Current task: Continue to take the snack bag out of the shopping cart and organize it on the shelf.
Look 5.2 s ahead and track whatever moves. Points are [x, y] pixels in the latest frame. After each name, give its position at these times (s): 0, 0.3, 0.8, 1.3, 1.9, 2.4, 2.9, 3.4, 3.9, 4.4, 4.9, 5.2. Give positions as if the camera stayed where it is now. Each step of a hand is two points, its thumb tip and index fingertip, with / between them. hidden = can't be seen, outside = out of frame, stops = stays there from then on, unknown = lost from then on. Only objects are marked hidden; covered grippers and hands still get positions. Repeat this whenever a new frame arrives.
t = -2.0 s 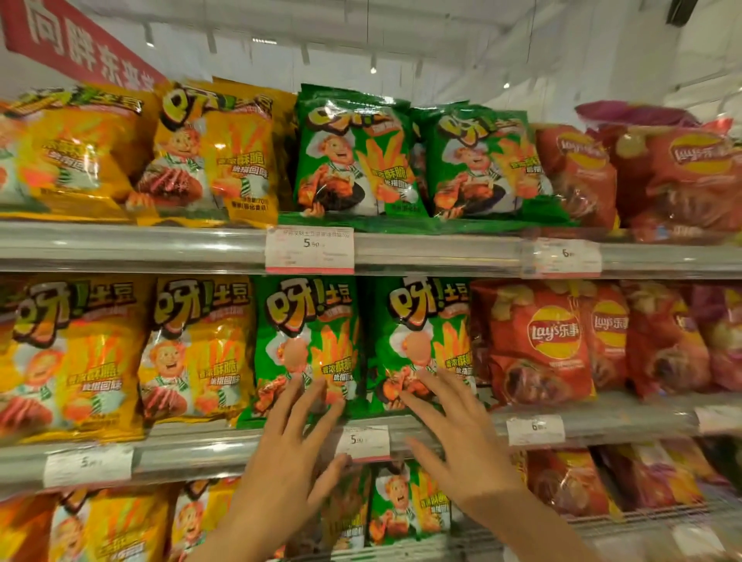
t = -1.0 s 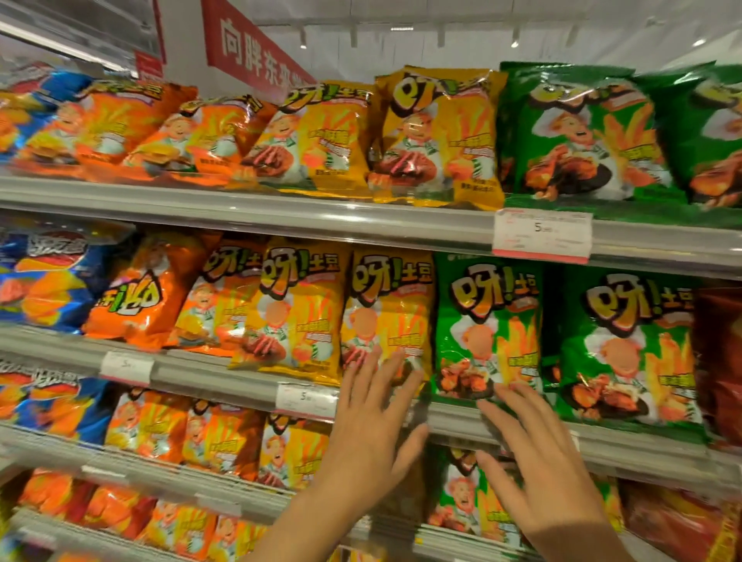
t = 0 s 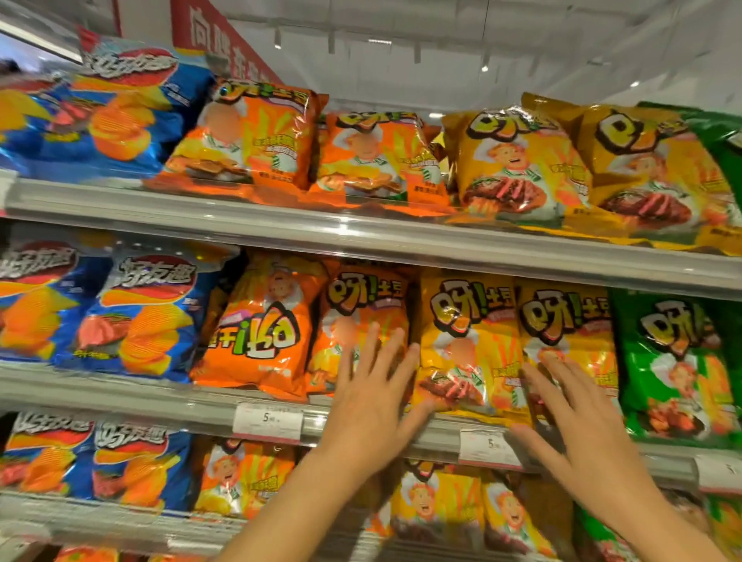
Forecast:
orange potato stick snack bag: [262, 324] [262, 324] [262, 324] [269, 321] [325, 333] [294, 333] [296, 317] [266, 322] [268, 322] [276, 318] stops
left hand: [428, 398]/[409, 344] [392, 411]/[378, 354] [299, 403]/[291, 348] [260, 401]/[245, 351] [208, 321]/[189, 279] [235, 333]/[237, 318] [251, 336]/[260, 335] [271, 403]/[267, 348] [290, 404]/[276, 358] [304, 417]/[290, 365] [190, 401]/[197, 350] [72, 387]/[79, 334]
right hand: [508, 424]/[515, 369] [452, 427]/[467, 366] [333, 418]/[335, 373] [267, 353]/[307, 366] [365, 298]/[363, 290] [401, 282]/[382, 287] [310, 307]/[339, 289] [282, 322]/[298, 304] [285, 349]/[287, 318] [314, 375]/[322, 353] [296, 359]/[320, 345] [142, 396]/[171, 358]

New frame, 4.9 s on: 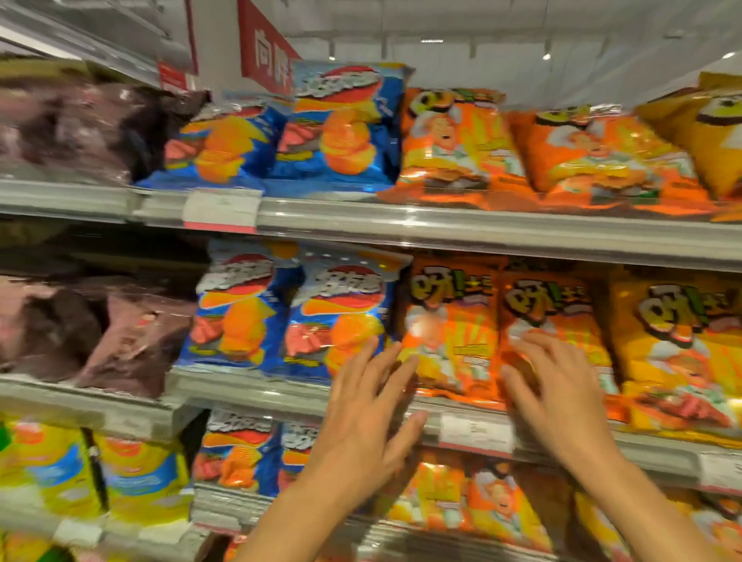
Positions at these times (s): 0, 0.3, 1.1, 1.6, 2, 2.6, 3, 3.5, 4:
left hand: [419, 409]/[411, 358] [295, 391]/[287, 340] [227, 508]/[246, 474] outside/[328, 510] outside/[470, 532] outside/[496, 516] outside/[481, 514] outside/[703, 552] outside/[662, 552]
right hand: [503, 368]/[511, 354] [365, 402]/[375, 365] [331, 474]/[338, 438] outside/[420, 510] outside/[556, 531] outside/[547, 529] outside/[675, 554] outside outside

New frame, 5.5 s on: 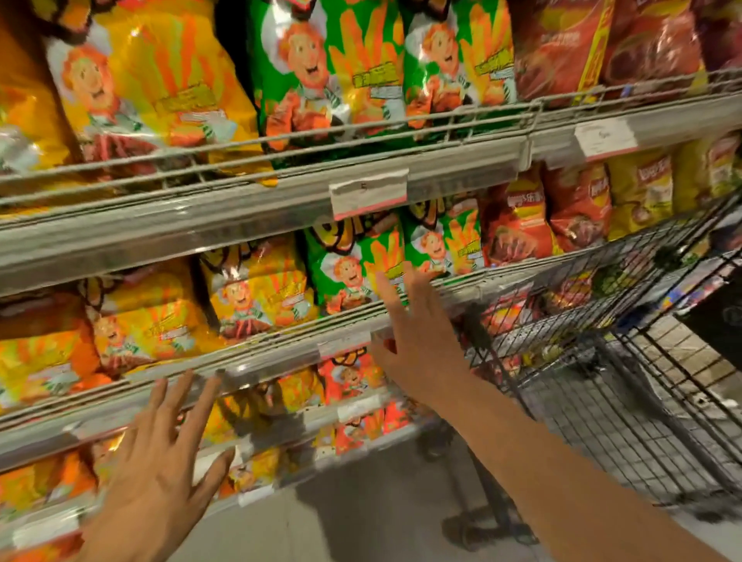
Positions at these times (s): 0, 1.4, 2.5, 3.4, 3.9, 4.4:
left hand: [245, 429]/[218, 385] [328, 382]/[305, 323] [51, 463]/[33, 398] [23, 472]/[11, 416] outside outside
right hand: [368, 338]/[379, 268] [327, 355]/[334, 293] [180, 399]/[164, 352] [146, 413]/[142, 352] unknown

